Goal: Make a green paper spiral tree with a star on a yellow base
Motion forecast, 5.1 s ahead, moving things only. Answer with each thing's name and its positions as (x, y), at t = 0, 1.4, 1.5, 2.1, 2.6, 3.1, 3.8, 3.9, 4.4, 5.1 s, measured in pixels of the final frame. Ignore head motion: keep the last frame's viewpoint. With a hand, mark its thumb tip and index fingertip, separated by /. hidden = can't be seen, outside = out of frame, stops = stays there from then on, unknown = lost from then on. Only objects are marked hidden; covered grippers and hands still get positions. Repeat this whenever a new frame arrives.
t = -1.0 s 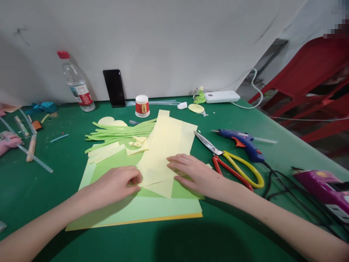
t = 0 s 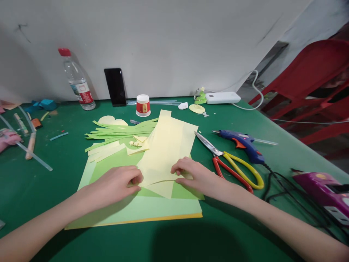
pale yellow paper strip for rolling: (159, 179) (114, 161) (118, 153) (180, 161) (186, 165) (177, 170) (175, 166) (175, 166) (182, 162) (174, 166)
flat pale yellow paper strip: (174, 176) (157, 156) stops
left hand: (139, 184)/(136, 189) (124, 146)/(119, 149) (124, 139)/(119, 142) (166, 132)/(173, 137) (166, 134)/(174, 141) (168, 140)/(174, 152) (172, 149)/(173, 153) (173, 150)/(172, 155) (170, 143)/(174, 154) (179, 158)/(171, 162)
right hand: (176, 178)/(173, 176) (169, 152)/(169, 154) (168, 146)/(166, 143) (168, 149)/(171, 165) (171, 148)/(177, 168) (169, 150)/(175, 169) (173, 154)/(178, 167) (173, 156)/(174, 164) (176, 152)/(183, 167) (179, 155)/(178, 157)

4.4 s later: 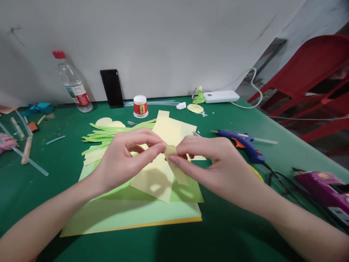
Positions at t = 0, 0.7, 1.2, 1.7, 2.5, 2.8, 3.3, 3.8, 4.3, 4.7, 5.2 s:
pale yellow paper strip for rolling: (177, 167) (169, 172) (169, 173) (169, 175) (175, 170) (172, 178) (168, 183) (172, 176) (175, 162) (178, 174) (174, 180)
left hand: (165, 147)/(168, 159) (174, 163)/(166, 168) (175, 161)/(173, 169) (170, 161)/(175, 169) (167, 154)/(169, 159) (173, 164)/(166, 169) (176, 170)/(171, 174) (177, 164)/(173, 168) (182, 168)/(173, 158) (169, 150)/(172, 160) (173, 156)/(178, 160)
right hand: (171, 157)/(179, 173) (174, 161)/(172, 162) (177, 161)/(178, 169) (174, 159)/(174, 165) (170, 156)/(174, 158) (175, 167)/(174, 164) (175, 165)/(176, 171) (175, 162)/(180, 167) (174, 165)/(182, 175) (175, 166)/(185, 177) (174, 166)/(178, 176)

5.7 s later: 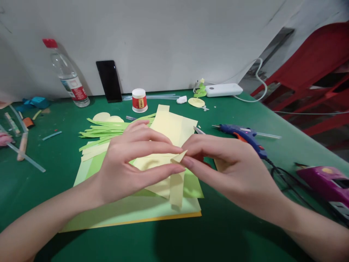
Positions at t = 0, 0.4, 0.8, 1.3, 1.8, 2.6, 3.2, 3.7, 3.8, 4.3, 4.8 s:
pale yellow paper strip for rolling: (177, 180) (171, 177) (169, 176) (169, 172) (190, 181) (177, 182) (169, 184) (174, 167) (173, 166) (174, 181) (166, 181)
left hand: (180, 165)/(184, 160) (174, 155)/(182, 160) (178, 162)/(182, 164) (177, 160)/(183, 164) (178, 159)/(186, 170) (182, 169)/(174, 175) (185, 172)/(178, 181) (179, 166)/(177, 171) (177, 165)/(173, 170) (172, 157)/(171, 165) (178, 169)/(173, 174)
right hand: (181, 157)/(181, 170) (178, 159)/(177, 169) (178, 160)/(175, 168) (186, 158)/(183, 166) (190, 155)/(190, 164) (186, 165)/(184, 171) (185, 168)/(185, 178) (183, 162)/(180, 169) (182, 162)/(179, 169) (180, 159)/(181, 165) (182, 167)/(180, 171)

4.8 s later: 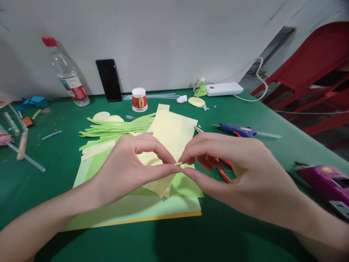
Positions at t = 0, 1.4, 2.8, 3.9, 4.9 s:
pale yellow paper strip for rolling: (167, 180) (171, 174) (162, 197) (176, 207) (176, 190)
left hand: (179, 168)/(174, 174) (183, 176)/(168, 180) (180, 185)/(176, 179) (184, 177)/(189, 188) (187, 176)/(194, 195)
right hand: (182, 166)/(181, 171) (180, 171)/(180, 179) (184, 167)/(181, 177) (187, 164)/(188, 171) (191, 161)/(194, 170)

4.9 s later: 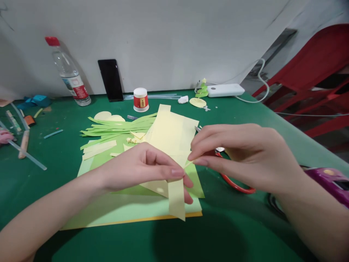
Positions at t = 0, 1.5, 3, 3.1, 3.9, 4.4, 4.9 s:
pale yellow paper strip for rolling: (177, 189) (191, 165) (181, 140) (183, 140) (198, 151) (199, 143) (203, 140)
left hand: (188, 175)/(195, 194) (189, 188)/(189, 178) (183, 170)/(169, 168) (183, 171)/(168, 167) (187, 178)/(172, 173) (186, 166)/(174, 171) (189, 164)/(183, 173)
right hand: (192, 160)/(196, 170) (193, 157)/(200, 162) unknown

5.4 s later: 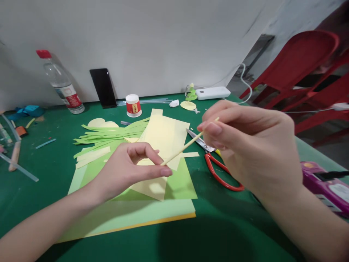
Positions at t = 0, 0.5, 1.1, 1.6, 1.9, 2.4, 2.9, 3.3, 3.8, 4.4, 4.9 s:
pale yellow paper strip for rolling: (188, 143) (190, 140) (199, 141) (203, 137) (196, 133) (191, 137) (195, 142) (194, 144) (197, 142) (196, 149) (194, 151)
left hand: (173, 173)/(159, 173) (172, 169)/(158, 171) (170, 164)/(160, 170) (168, 161)/(170, 178) (165, 156)/(170, 168) (163, 153)/(171, 158) (164, 160)/(165, 153) (168, 165)/(173, 165) (170, 167)/(176, 168) (170, 183)/(182, 177) (173, 185)/(180, 185)
right hand: (199, 127)/(206, 139) (190, 139)/(192, 146) (189, 142)/(194, 153) (198, 133)/(204, 143) (197, 127)/(194, 134) (188, 137)/(186, 144) (186, 146)/(184, 149) (184, 147)/(183, 151) (189, 141)/(187, 148) (192, 142)/(191, 154) (190, 148)/(192, 163)

